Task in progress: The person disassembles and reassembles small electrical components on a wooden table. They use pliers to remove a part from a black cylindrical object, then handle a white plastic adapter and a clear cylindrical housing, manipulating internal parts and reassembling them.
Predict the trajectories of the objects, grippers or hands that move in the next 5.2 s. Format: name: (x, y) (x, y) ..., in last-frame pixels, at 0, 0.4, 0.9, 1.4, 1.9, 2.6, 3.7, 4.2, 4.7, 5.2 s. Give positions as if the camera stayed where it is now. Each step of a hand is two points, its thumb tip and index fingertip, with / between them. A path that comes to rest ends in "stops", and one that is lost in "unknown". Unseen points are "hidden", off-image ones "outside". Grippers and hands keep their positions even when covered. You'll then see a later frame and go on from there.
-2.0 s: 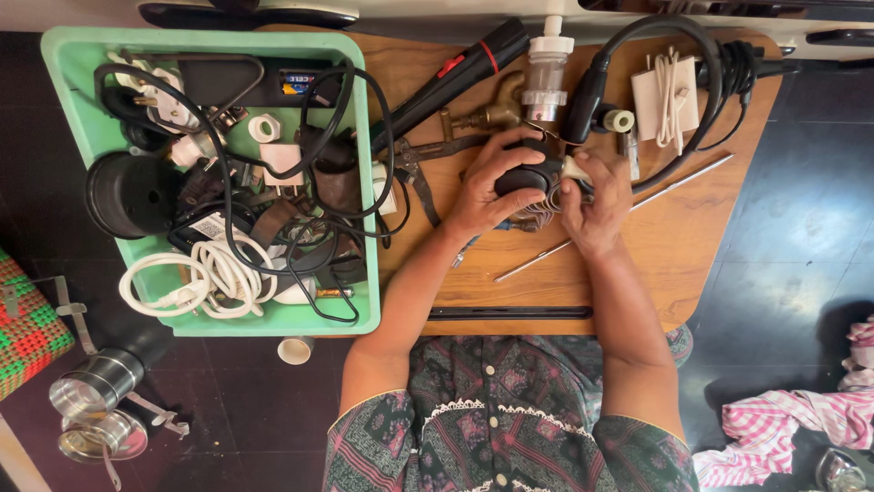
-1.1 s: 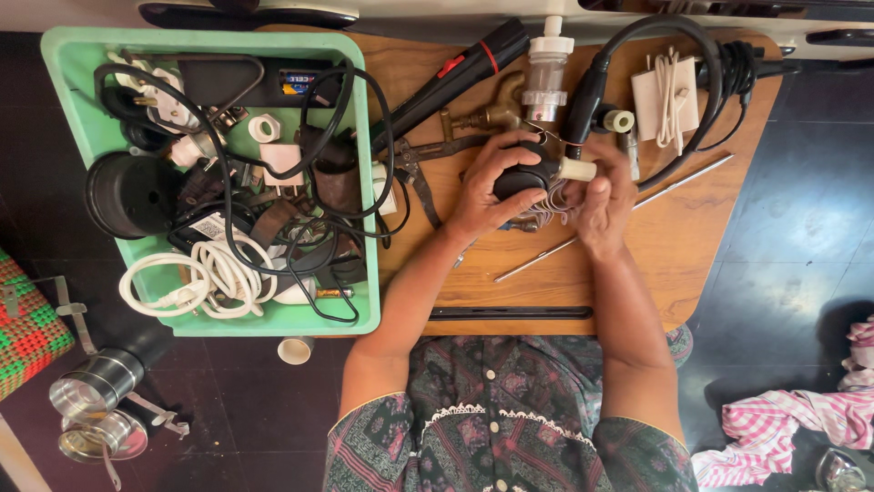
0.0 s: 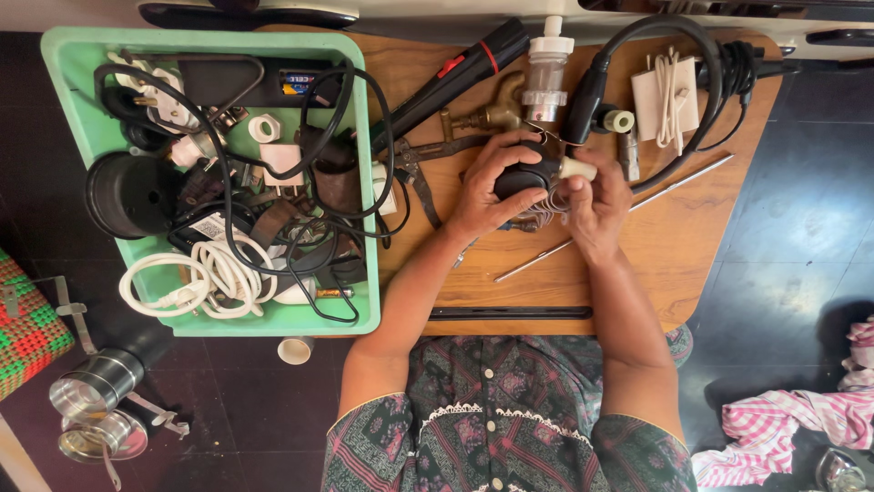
left hand: (544, 194)/(535, 157) (544, 195)/(534, 158) (545, 196)/(535, 157) (542, 194)/(535, 157) (544, 194)/(536, 157) (542, 196)/(539, 161) (542, 195)/(539, 160) (528, 186)/(532, 152) (524, 190)/(512, 130) (514, 173)/(519, 138)
right hand: (573, 174)/(579, 155) (574, 173)/(577, 153) (572, 181)/(576, 164) (633, 240)/(594, 204) (568, 189)/(586, 161) (571, 173)/(575, 160) (570, 171)/(576, 174) (582, 196)/(589, 162) (589, 171)/(573, 182) (592, 213)/(589, 164)

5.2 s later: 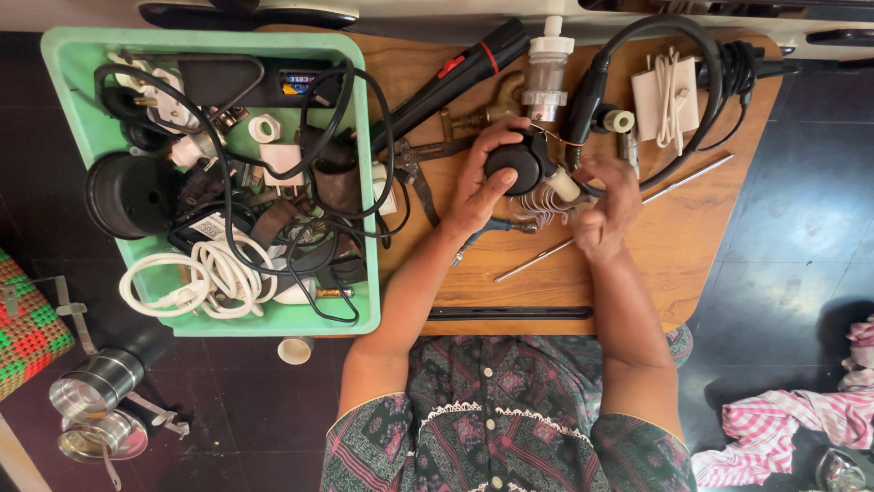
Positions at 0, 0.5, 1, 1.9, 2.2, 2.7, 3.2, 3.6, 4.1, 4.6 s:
black caster wheel with cream stem: (519, 165) (518, 163) (519, 164) (520, 164) (521, 166) (524, 168) (532, 173) (524, 167) (663, 158) (608, 161)
left hand: (513, 173)/(519, 138) (505, 169)/(511, 133) (510, 172)/(517, 138) (511, 172)/(518, 138) (515, 175)/(519, 142) (532, 200)/(506, 137) (518, 206)/(509, 137) (517, 198)/(518, 124) (513, 194)/(528, 116) (513, 193)/(537, 134)
right hand: (591, 213)/(589, 164) (548, 201)/(582, 176) (553, 183)/(570, 165) (545, 199)/(572, 167) (558, 176)/(568, 176) (544, 198)/(558, 173) (534, 200)/(566, 188) (521, 206)/(560, 188) (621, 163)/(714, 144) (590, 186)/(615, 130)

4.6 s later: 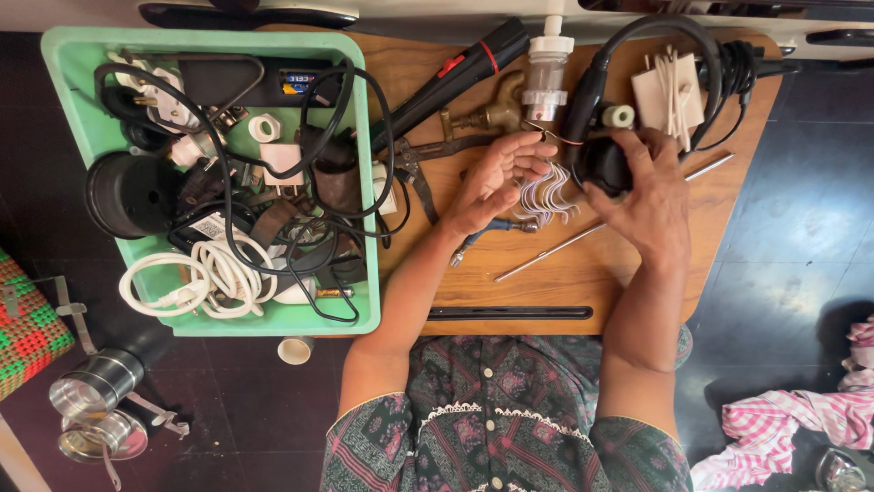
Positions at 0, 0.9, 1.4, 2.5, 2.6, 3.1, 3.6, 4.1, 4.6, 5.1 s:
small pinkish-white two-pin charger: (281, 164) (281, 164) (281, 164) (518, 178) (525, 172) (529, 197) (521, 186) (524, 197) (535, 191) (532, 191)
left hand: (512, 194)/(536, 136) (521, 164)/(534, 144) (356, 227)/(359, 210) (519, 197)/(506, 144) (529, 188)/(522, 138) (543, 199)/(534, 180) (538, 186)/(524, 165) (538, 199)/(527, 172) (540, 187)/(543, 166) (536, 182)/(540, 161)
right hand: (589, 187)/(613, 132) (524, 183)/(543, 137) (527, 181)/(544, 140) (551, 223)/(539, 210) (544, 209)/(538, 198) (539, 207)/(538, 210) (531, 201)/(538, 201) (531, 212)/(541, 207) (554, 191)/(561, 192) (547, 199)/(557, 191)

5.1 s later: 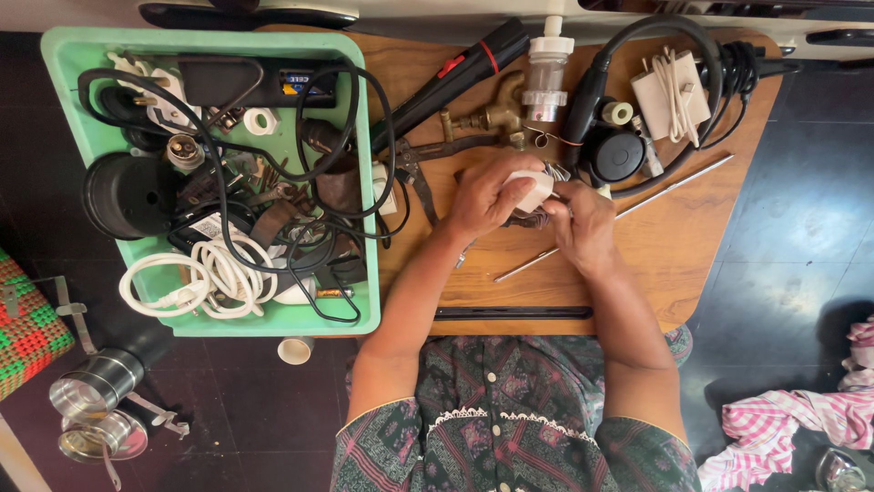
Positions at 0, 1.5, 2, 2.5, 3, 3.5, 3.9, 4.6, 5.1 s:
small pinkish-white two-pin charger: (530, 190) (491, 175) stops
white three-pin plug adapter: (167, 100) (167, 100) (167, 90) (74, 157) (574, 201) (574, 193) (573, 186) (562, 209) (527, 198)
left hand: (535, 180)/(538, 160) (318, 244)/(320, 251) (151, 93)/(147, 80) (36, 175)/(20, 175) (567, 225)/(567, 207) (621, 223)/(613, 188) (564, 213)/(570, 173) (560, 245)/(583, 186) (542, 225)/(540, 174)
right hand: (545, 198)/(555, 189) (526, 188)/(524, 175) (524, 183)/(521, 167) (525, 185)/(521, 170) (544, 219)/(569, 157) (542, 201)/(550, 172) (548, 187)/(592, 159) (612, 180)/(564, 174) (561, 212)/(545, 205)

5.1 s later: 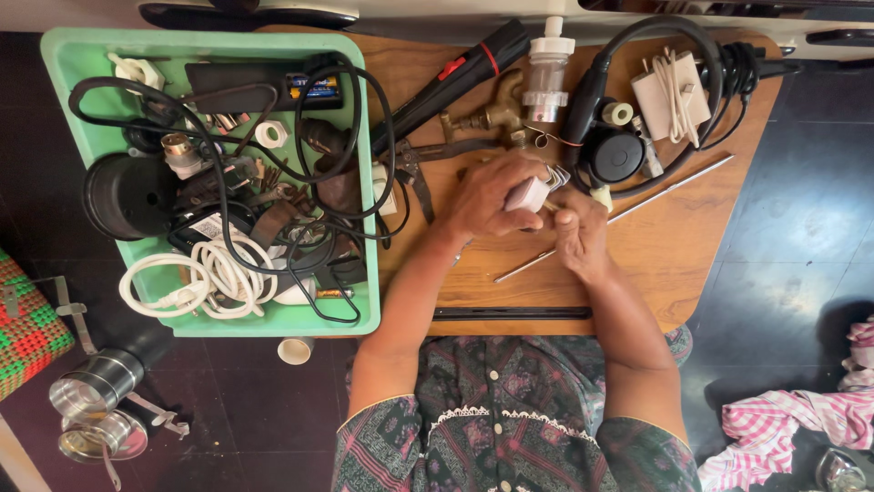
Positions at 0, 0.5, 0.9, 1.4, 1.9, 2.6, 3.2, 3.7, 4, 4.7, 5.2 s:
white three-pin plug adapter: (527, 197) (530, 205) (539, 212) (536, 193) (524, 176) (530, 179) (530, 181) (531, 179) (517, 172) (532, 187) (544, 230)
left hand: (542, 224)/(540, 173) (540, 222)/(544, 183) (560, 243)/(566, 191) (562, 210)/(545, 163) (529, 186)/(532, 157) (539, 192)/(537, 157) (544, 195)/(540, 158) (546, 191)/(538, 157) (518, 179)/(531, 154) (536, 209)/(541, 163) (561, 261)/(561, 211)
right hand: (561, 210)/(545, 204) (540, 213)/(549, 207) (551, 222)/(545, 214) (550, 196)/(557, 186) (562, 204)/(565, 175) (547, 196)/(556, 194) (556, 194)/(550, 177) (543, 189)/(543, 183) (584, 173)/(558, 195) (528, 200)/(529, 199) (545, 241)/(536, 229)

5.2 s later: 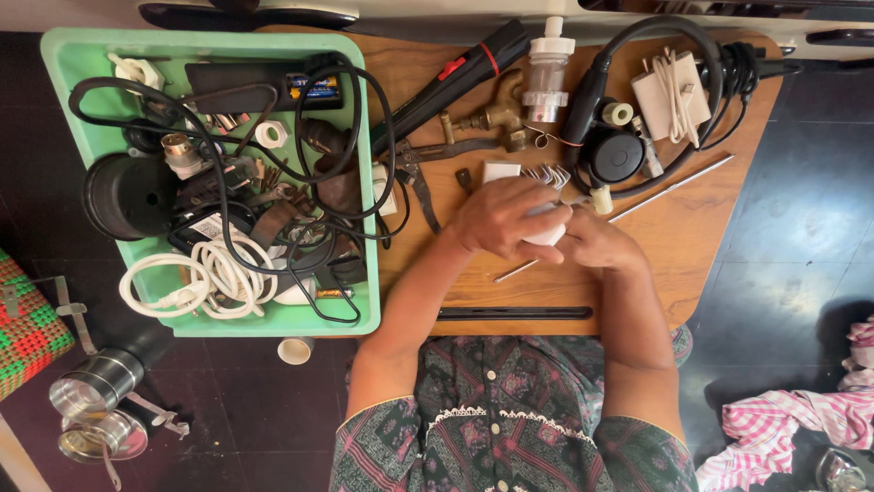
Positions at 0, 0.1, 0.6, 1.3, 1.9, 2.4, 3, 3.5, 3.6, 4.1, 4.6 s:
white three-pin plug adapter: (545, 230) (547, 232) (518, 179) (535, 173) (537, 173) (536, 171) (525, 170) (522, 171) (523, 170) (537, 176) (542, 179)
small brass plug pin: hidden hidden hidden hidden hidden hidden (575, 193) (556, 188) stops
left hand: (562, 261)/(562, 211) (567, 264)/(566, 214) (520, 186)/(529, 155) (536, 201)/(540, 149) (545, 200)/(540, 150) (550, 198)/(537, 145) (518, 170)/(532, 135) (512, 167)/(533, 135) (514, 168)/(536, 134) (534, 191)/(555, 142) (546, 193)/(560, 146)
right hand: (545, 241)/(536, 228) (549, 247)/(538, 233) (536, 208)/(543, 187) (544, 205)/(542, 195) (544, 205)/(550, 196) (542, 202)/(550, 188) (586, 199)/(596, 170) (559, 200)/(564, 182) (563, 193)/(564, 176) (571, 192)/(575, 186) (561, 190)/(572, 188)

